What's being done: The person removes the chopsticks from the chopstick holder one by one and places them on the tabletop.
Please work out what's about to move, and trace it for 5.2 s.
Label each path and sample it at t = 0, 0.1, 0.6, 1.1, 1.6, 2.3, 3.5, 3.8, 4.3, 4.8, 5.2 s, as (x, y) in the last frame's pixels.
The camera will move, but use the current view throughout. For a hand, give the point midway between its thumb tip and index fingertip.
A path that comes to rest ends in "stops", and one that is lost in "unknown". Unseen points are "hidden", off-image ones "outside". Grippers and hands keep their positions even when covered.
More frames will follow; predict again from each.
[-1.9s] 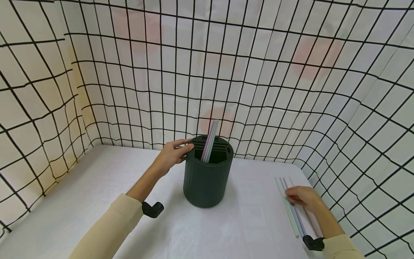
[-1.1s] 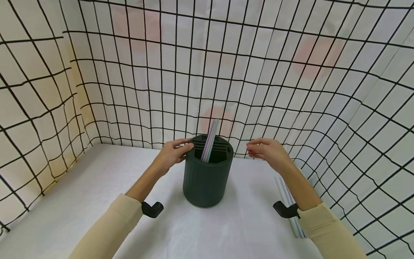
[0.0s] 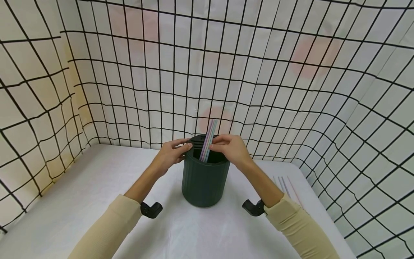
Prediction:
light blue straw-like chopstick: (210, 141) (210, 141) (212, 139) (217, 132) (238, 122) (272, 137) (281, 198) (281, 202) (281, 205) (273, 206) (273, 206)
right hand: (213, 144) (213, 144) (215, 140) (222, 125) (246, 109) (279, 124) (279, 182) (278, 187) (278, 189) (279, 189) (269, 166)

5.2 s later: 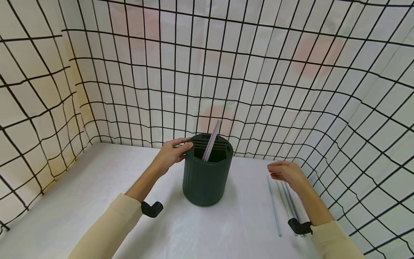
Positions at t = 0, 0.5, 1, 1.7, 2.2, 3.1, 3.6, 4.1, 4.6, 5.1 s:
pale green straw-like chopstick: (212, 140) (212, 140) (212, 140) (215, 139) (244, 120) (277, 170) (271, 196) (269, 203) (270, 205) (270, 213)
right hand: (270, 166) (237, 139) (216, 142) (224, 130) (260, 102) (283, 150) (272, 175) (268, 185) stops

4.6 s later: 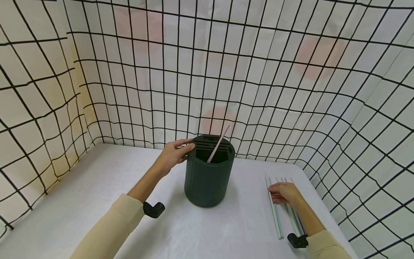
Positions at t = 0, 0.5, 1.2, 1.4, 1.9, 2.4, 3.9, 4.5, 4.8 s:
pink straw-like chopstick: (219, 143) (219, 143) (219, 143) (219, 143) (219, 144) (224, 136) (272, 181) (268, 201) (267, 202)
right hand: (270, 189) (273, 188) (239, 147) (227, 145) (219, 149) (229, 131) (272, 163) (266, 181) (266, 184)

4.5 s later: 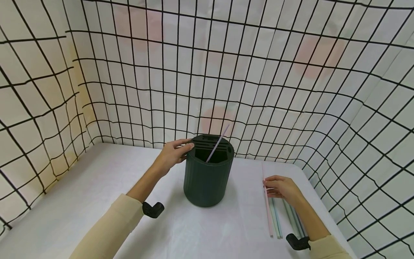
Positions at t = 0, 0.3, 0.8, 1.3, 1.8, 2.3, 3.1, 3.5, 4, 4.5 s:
pink straw-like chopstick: (267, 201) (267, 202) (266, 204) (265, 205) (267, 213) stops
lavender straw-like chopstick: (218, 143) (218, 143) (218, 143) (218, 143) (218, 143) (218, 143) (218, 143) (218, 143) (231, 127) (257, 113)
right hand: (265, 181) (265, 183) (265, 187) (265, 188) (266, 184) (251, 156) (220, 146) (219, 144) (237, 118) (264, 104)

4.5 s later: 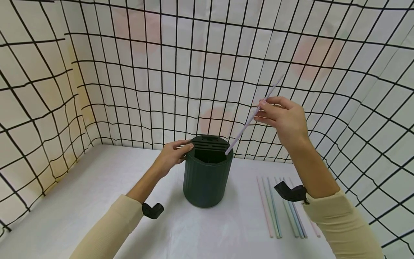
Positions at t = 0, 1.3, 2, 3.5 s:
lavender straw-like chopstick: (255, 114) (266, 198) (260, 203) (261, 208)
right hand: (261, 104) (264, 173) (259, 183) (260, 189)

